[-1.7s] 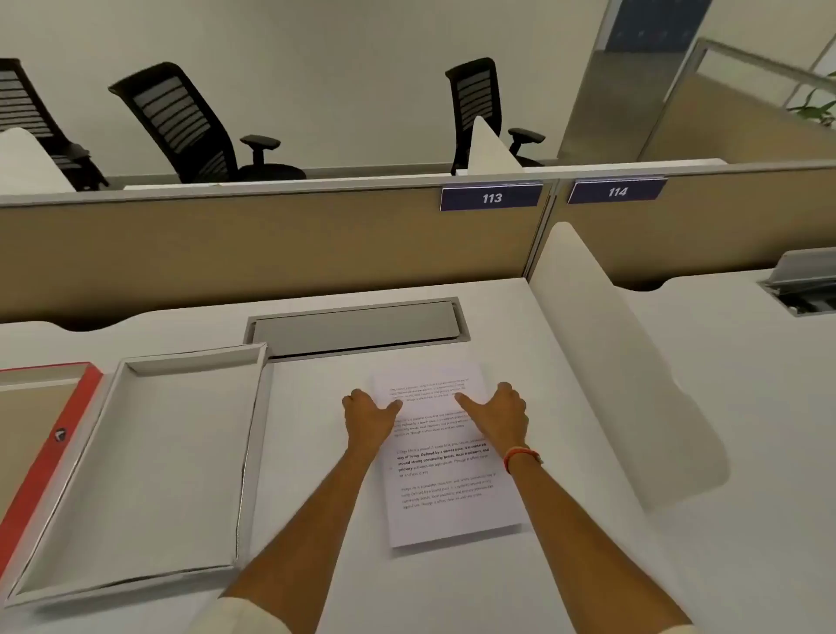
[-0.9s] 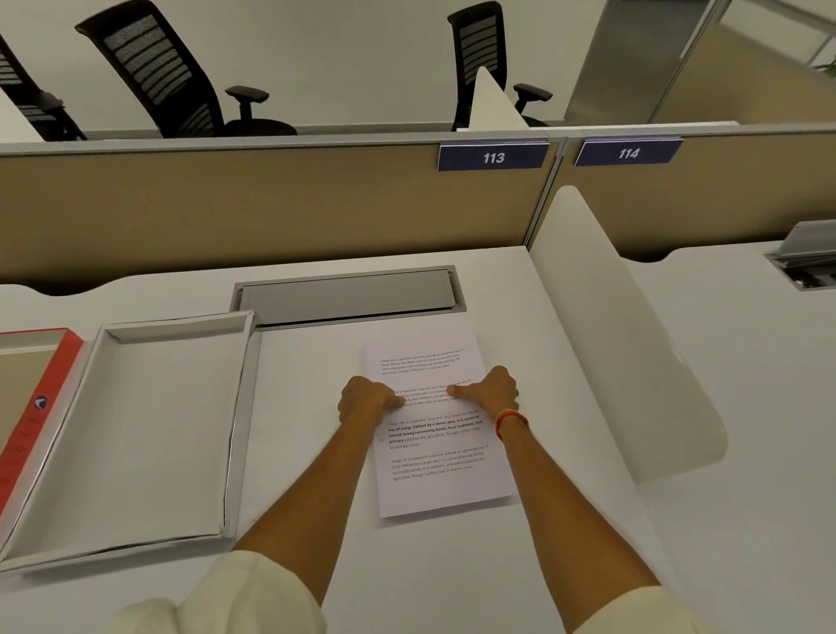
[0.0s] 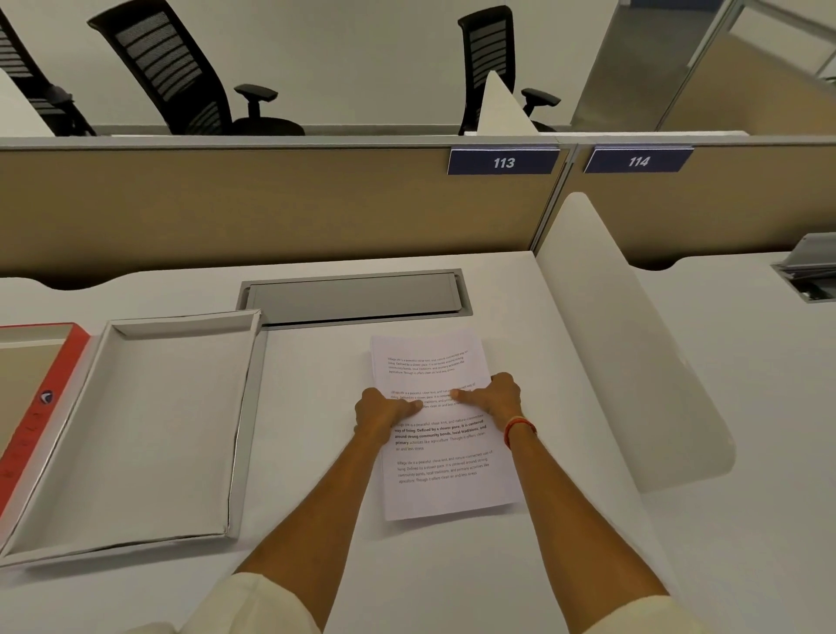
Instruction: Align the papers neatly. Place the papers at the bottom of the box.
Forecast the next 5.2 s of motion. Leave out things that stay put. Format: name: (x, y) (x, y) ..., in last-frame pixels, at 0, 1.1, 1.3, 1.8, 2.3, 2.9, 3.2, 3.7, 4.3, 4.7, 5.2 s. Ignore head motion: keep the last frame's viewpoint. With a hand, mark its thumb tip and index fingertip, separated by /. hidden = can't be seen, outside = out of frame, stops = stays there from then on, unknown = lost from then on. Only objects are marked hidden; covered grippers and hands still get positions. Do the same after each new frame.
stack of printed white papers: (440, 422) (443, 374) (443, 375) (441, 370) (439, 363) (438, 364) (437, 363) (431, 350) (256, 371) (140, 397) (138, 408)
left hand: (422, 404)/(393, 401) (414, 366)/(390, 330) (418, 369)/(394, 331) (414, 377)/(385, 340) (404, 360)/(388, 331) (400, 361)/(387, 335) (401, 362)/(383, 333) (382, 353)/(378, 337) (191, 353)/(206, 350) (89, 378)/(111, 375) (92, 392)/(107, 387)
right hand: (452, 392)/(473, 392) (470, 364)/(483, 329) (468, 368)/(481, 333) (468, 379)/(482, 342) (476, 355)/(484, 332) (477, 353)/(485, 329) (470, 354)/(484, 327) (476, 344)/(479, 333) (311, 341)/(312, 344) (205, 367)/(212, 369) (187, 385)/(201, 390)

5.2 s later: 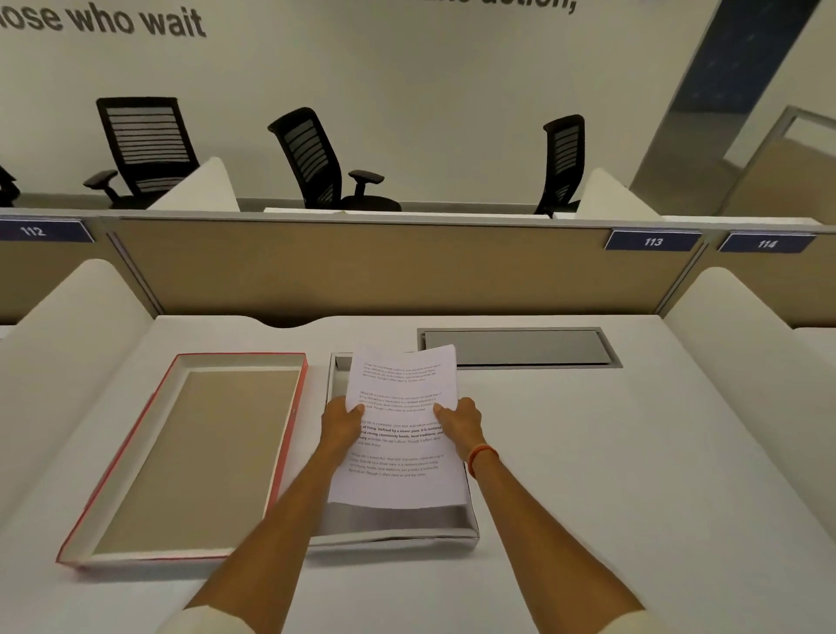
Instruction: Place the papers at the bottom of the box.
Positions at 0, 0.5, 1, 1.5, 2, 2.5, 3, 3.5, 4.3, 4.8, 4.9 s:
stack of printed white papers: (400, 422) (391, 437) stops
left hand: (360, 407)/(359, 405) (351, 426)/(348, 423) (354, 426)/(349, 425) (352, 423)/(348, 421) (355, 427)/(348, 430) (359, 424)/(349, 426) (358, 430)/(346, 432) (364, 431)/(345, 430) (367, 443)/(347, 433) (397, 501)/(408, 448) (398, 507)/(411, 452)
right hand: (437, 406)/(443, 412) (425, 425)/(433, 425) (424, 424)/(435, 419) (424, 421)/(437, 412) (427, 420)/(440, 415) (431, 419)/(436, 417) (435, 421)/(439, 420) (438, 423)/(442, 423) (436, 413)/(438, 410) (406, 382)/(408, 359) (403, 376)/(403, 352)

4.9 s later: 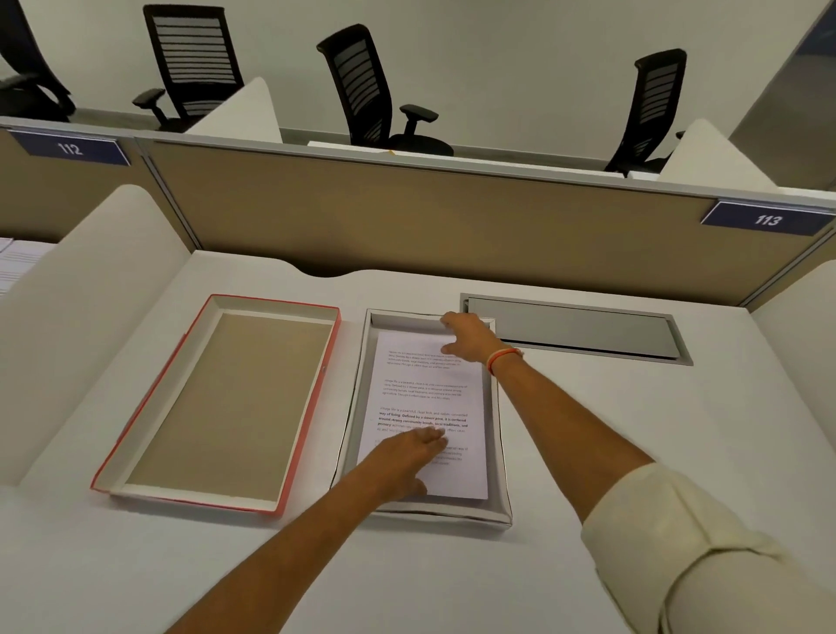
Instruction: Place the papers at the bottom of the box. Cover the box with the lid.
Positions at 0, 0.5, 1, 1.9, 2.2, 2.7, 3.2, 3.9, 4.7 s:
left hand: (424, 487)/(443, 432) (417, 491)/(450, 439) (416, 473)/(455, 437) (428, 437)/(423, 441) (406, 430)/(427, 436) (401, 434)/(424, 437) (396, 437)/(421, 439) (395, 435)/(425, 438) (227, 376)/(223, 366)
right hand: (443, 349)/(445, 322) (425, 328)/(425, 324) (431, 329)/(426, 332) (434, 329)/(427, 335) (427, 327)/(435, 340) (423, 328)/(435, 338) (423, 328)/(434, 340) (426, 329)/(432, 339) (303, 348)/(311, 338)

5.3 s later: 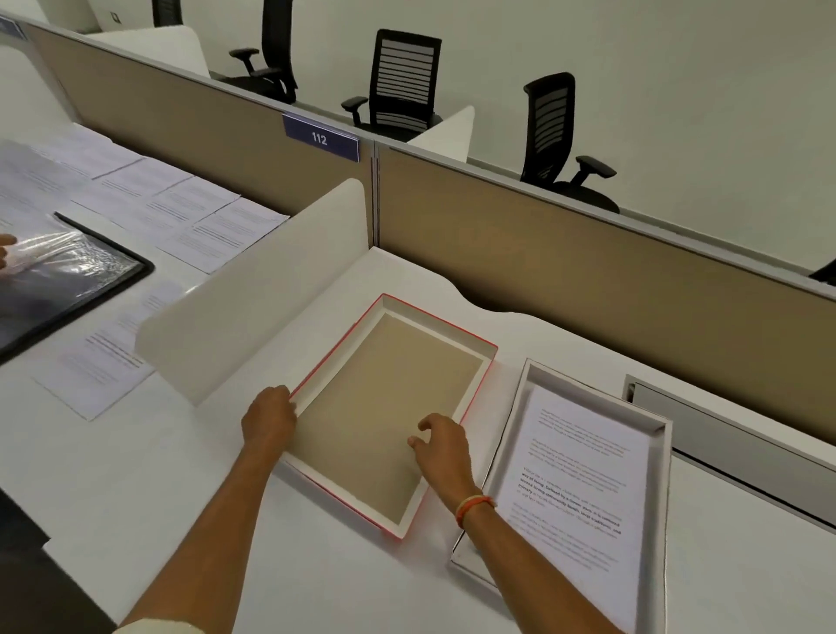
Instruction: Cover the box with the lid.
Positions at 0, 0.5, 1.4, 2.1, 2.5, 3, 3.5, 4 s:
red-edged cardboard box lid: (381, 412) (394, 400) (536, 439) (558, 458) (575, 485) (578, 491) (573, 493) (568, 496)
left hand: (288, 404)/(284, 410) (312, 385)/(314, 369) (527, 427)/(503, 422) (485, 443)/(475, 446) (509, 461)/(492, 446) (508, 474)/(493, 451) (510, 483)/(493, 455) (509, 479)/(493, 449)
right hand: (417, 438)/(423, 426) (449, 492)/(443, 459) (577, 414)/(593, 404) (668, 486)/(669, 487) (693, 540)/(675, 570) (695, 565)/(672, 580) (682, 572)/(663, 577) (668, 576)/(665, 562)

